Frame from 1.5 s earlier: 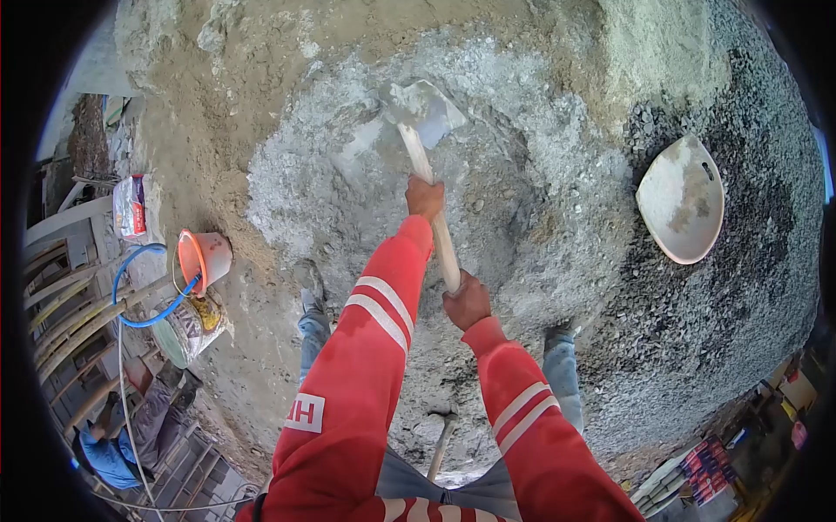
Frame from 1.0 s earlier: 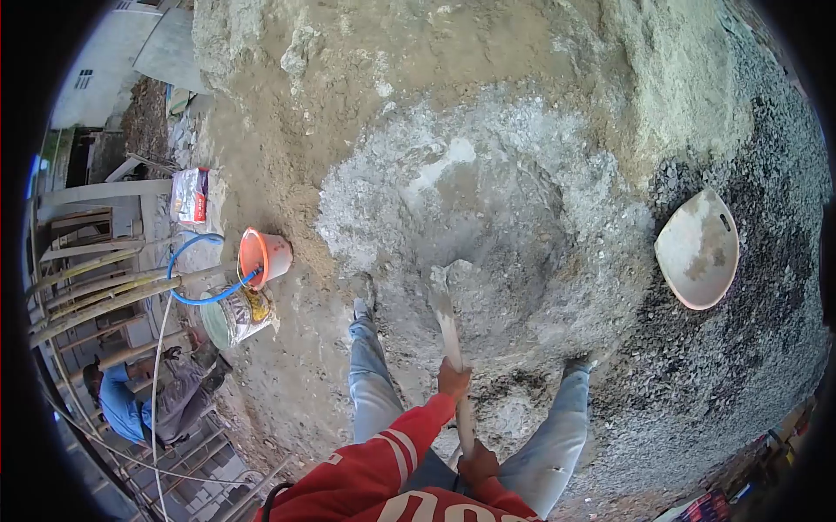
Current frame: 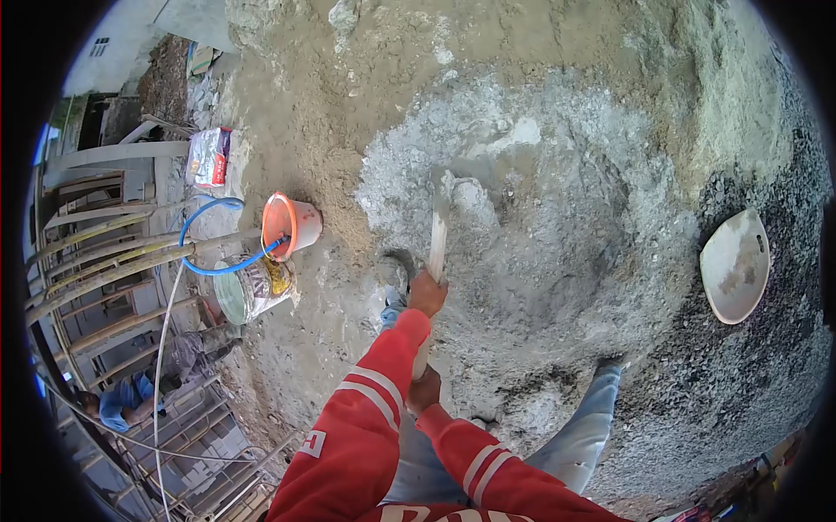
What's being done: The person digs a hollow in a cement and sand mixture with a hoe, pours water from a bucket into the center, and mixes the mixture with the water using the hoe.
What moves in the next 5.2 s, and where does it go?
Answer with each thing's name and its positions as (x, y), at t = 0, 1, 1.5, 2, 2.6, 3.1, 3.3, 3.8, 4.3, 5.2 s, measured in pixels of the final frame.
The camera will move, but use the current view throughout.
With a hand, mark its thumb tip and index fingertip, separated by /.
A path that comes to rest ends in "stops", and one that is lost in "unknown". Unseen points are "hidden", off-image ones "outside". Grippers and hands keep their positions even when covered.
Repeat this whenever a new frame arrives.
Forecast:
hoe with wooden handle: (436, 251) (467, 247) (440, 292) (500, 282) (532, 335) (483, 332) (435, 433) (364, 443) (379, 419) (414, 358)
left hand: (444, 279)/(424, 265) (480, 274)/(464, 263) (473, 331)/(461, 318) (516, 298)/(511, 304) (564, 329)/(561, 333) (241, 230)/(243, 233) (214, 280)/(213, 279) (223, 307)/(228, 301) (227, 310)/(226, 304) (243, 381)/(244, 379)
right hand: (394, 366)/(403, 359) (454, 360)/(459, 354) (470, 411)/(475, 402) (505, 389)/(513, 380) (639, 421)/(642, 412) outside outside (313, 474)/(325, 478) (310, 470)/(319, 472) (369, 398)/(374, 406)

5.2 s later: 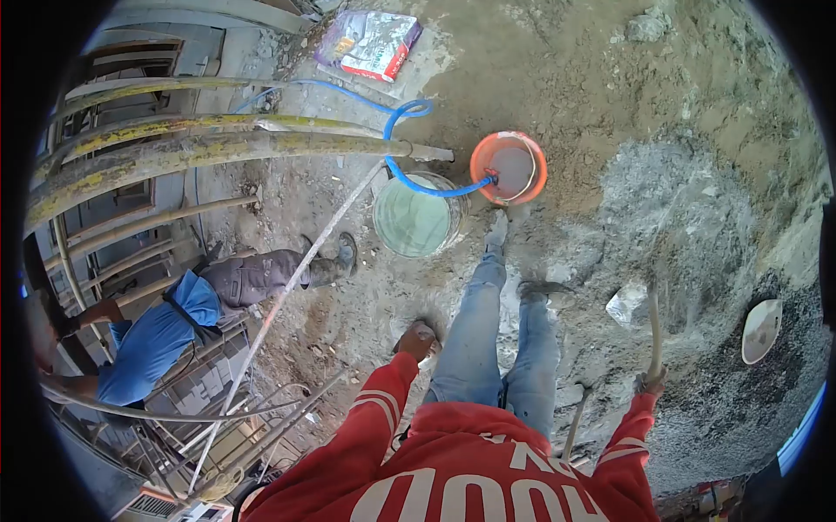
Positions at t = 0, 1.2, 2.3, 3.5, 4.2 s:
orange plastic bucket: (508, 168) (540, 186) (750, 284) (510, 122) (510, 122)
blue water hose: (411, 185) (432, 159) (400, 159) stops
left hand: (423, 332)/(423, 330) (427, 146)/(439, 148) (487, 301)/(484, 296) (404, 255)/(412, 266) (426, 250)/(434, 251)
right hand: (664, 359)/(650, 365) (565, 225)/(569, 219) (749, 272)/(753, 276) (458, 197)/(468, 198) (454, 213)/(468, 217)

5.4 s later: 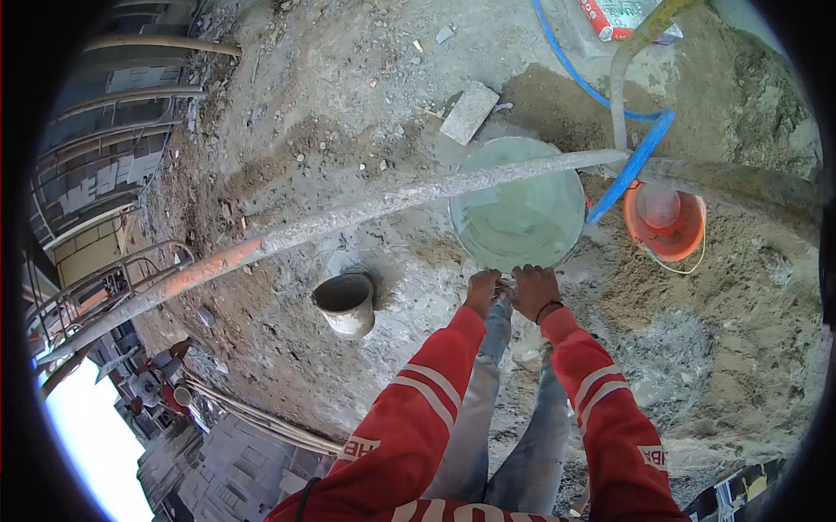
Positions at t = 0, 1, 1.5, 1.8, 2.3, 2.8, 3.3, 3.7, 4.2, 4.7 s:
large white paint bucket: (517, 206) (518, 208) (518, 212) (532, 255) (607, 362) (657, 429) (658, 428) (658, 419) (661, 408) (659, 412)
left hand: (498, 270)/(503, 272) (469, 228)/(444, 216) (454, 182)/(449, 177) (461, 233)/(455, 225) (550, 359)/(550, 331) (635, 438)/(634, 429) (647, 444)/(644, 436) (649, 433)/(644, 429) (651, 438)/(651, 435) (654, 437)/(651, 438)
right hand: (516, 290)/(518, 273) (577, 216)/(576, 219) (521, 231)/(528, 243) (536, 299)/(546, 308) (629, 438)/(628, 436) (666, 467)/(661, 466) (667, 460)/(661, 461) (666, 449)/(663, 448) (665, 433)/(663, 435) (666, 437)/(662, 439)

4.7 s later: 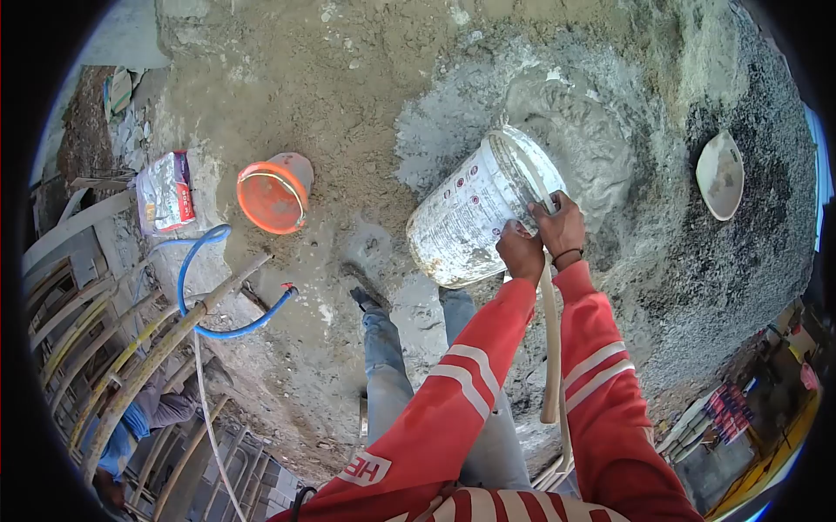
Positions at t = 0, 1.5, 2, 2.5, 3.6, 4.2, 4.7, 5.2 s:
large white paint bucket: (485, 209) (507, 211) (493, 213) (486, 213) (508, 212) (521, 218) (323, 308) (294, 326)
left hand: (531, 223)/(526, 231) (554, 233)/(545, 211) (503, 230)/(507, 225) (419, 263)/(407, 257) (459, 256)/(446, 264) (438, 288)/(432, 298) (272, 355)/(274, 354) (259, 375)/(258, 374)
right hand: (532, 203)/(549, 200) (565, 190)/(574, 195) (524, 209)/(538, 222) (501, 232)/(528, 228) (577, 188)/(589, 206) (550, 187)/(568, 204) (249, 367)/(259, 375) (277, 398)/(273, 381)

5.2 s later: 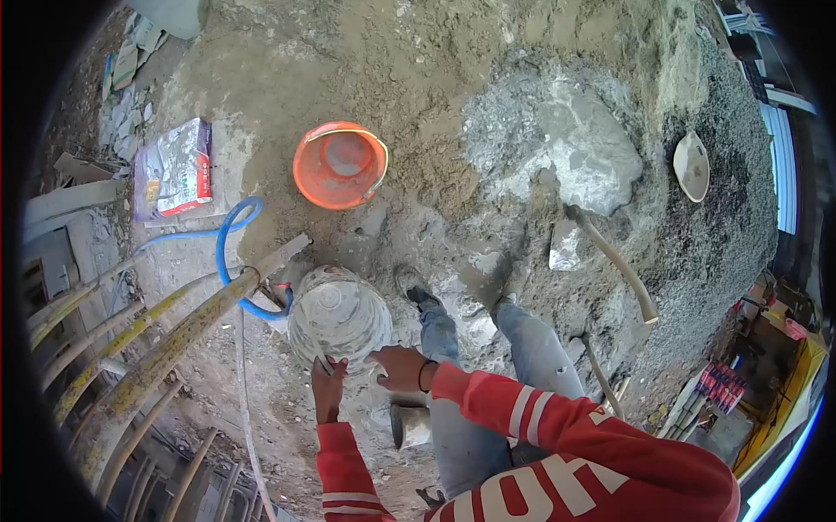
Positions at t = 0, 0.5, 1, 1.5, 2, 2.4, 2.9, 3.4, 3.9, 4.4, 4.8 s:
hoe with wooden handle: (607, 251) (607, 254) (633, 275) (635, 253) (611, 211) (622, 218) (633, 227) (629, 229) (633, 215) (651, 199) (656, 160)
large white paint bucket: (338, 320) (318, 320) stops
left hand: (341, 357)/(336, 359) (503, 393)/(485, 365) (645, 294)/(631, 294) (655, 238)/(652, 243) (624, 208)/(621, 211) (624, 214)/(625, 217) (651, 224)/(643, 228) (653, 222)/(647, 226) (635, 206)/(635, 210) (654, 190)/(656, 190) (656, 149)/(657, 152)
right hand: (381, 377)/(371, 357) (619, 309)/(620, 307) (650, 330)/(651, 317) (661, 334)/(662, 324) (658, 258)/(654, 247) (669, 247)/(664, 240) (681, 259)/(676, 248) (682, 244)/(676, 235) (683, 219)/(677, 212) (700, 194)/(694, 187) (698, 141)/(693, 137)

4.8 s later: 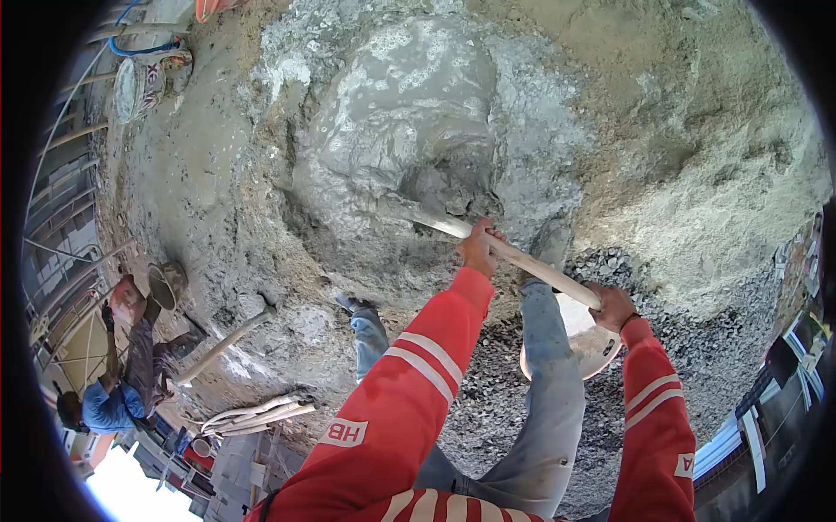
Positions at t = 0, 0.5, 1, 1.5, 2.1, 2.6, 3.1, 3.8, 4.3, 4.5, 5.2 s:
hoe with wooden handle: (486, 240) (448, 143) (452, 157) (451, 205) (418, 213) (472, 113) (457, 185) (407, 258) (303, 232) (318, 252) (381, 275)
left hand: (487, 216)/(485, 222) (460, 117)/(456, 122) (463, 144)/(458, 148) (468, 201)/(455, 196) (433, 224)/(420, 212) (480, 98)/(469, 98) (467, 178)/(458, 179) (417, 263)/(398, 254) (306, 218)/(291, 221) (329, 238)/(325, 241) (397, 275)/(387, 274)
right hand: (591, 306)/(591, 290) (528, 264)/(533, 237) (469, 275)/(485, 253) (441, 325)/(453, 314) (448, 340)/(457, 325) (514, 218)/(522, 200) (482, 300)/(491, 285) (433, 372)/(437, 358) (356, 309)/(354, 293) (370, 325)/(372, 309) (472, 354)/(471, 337)

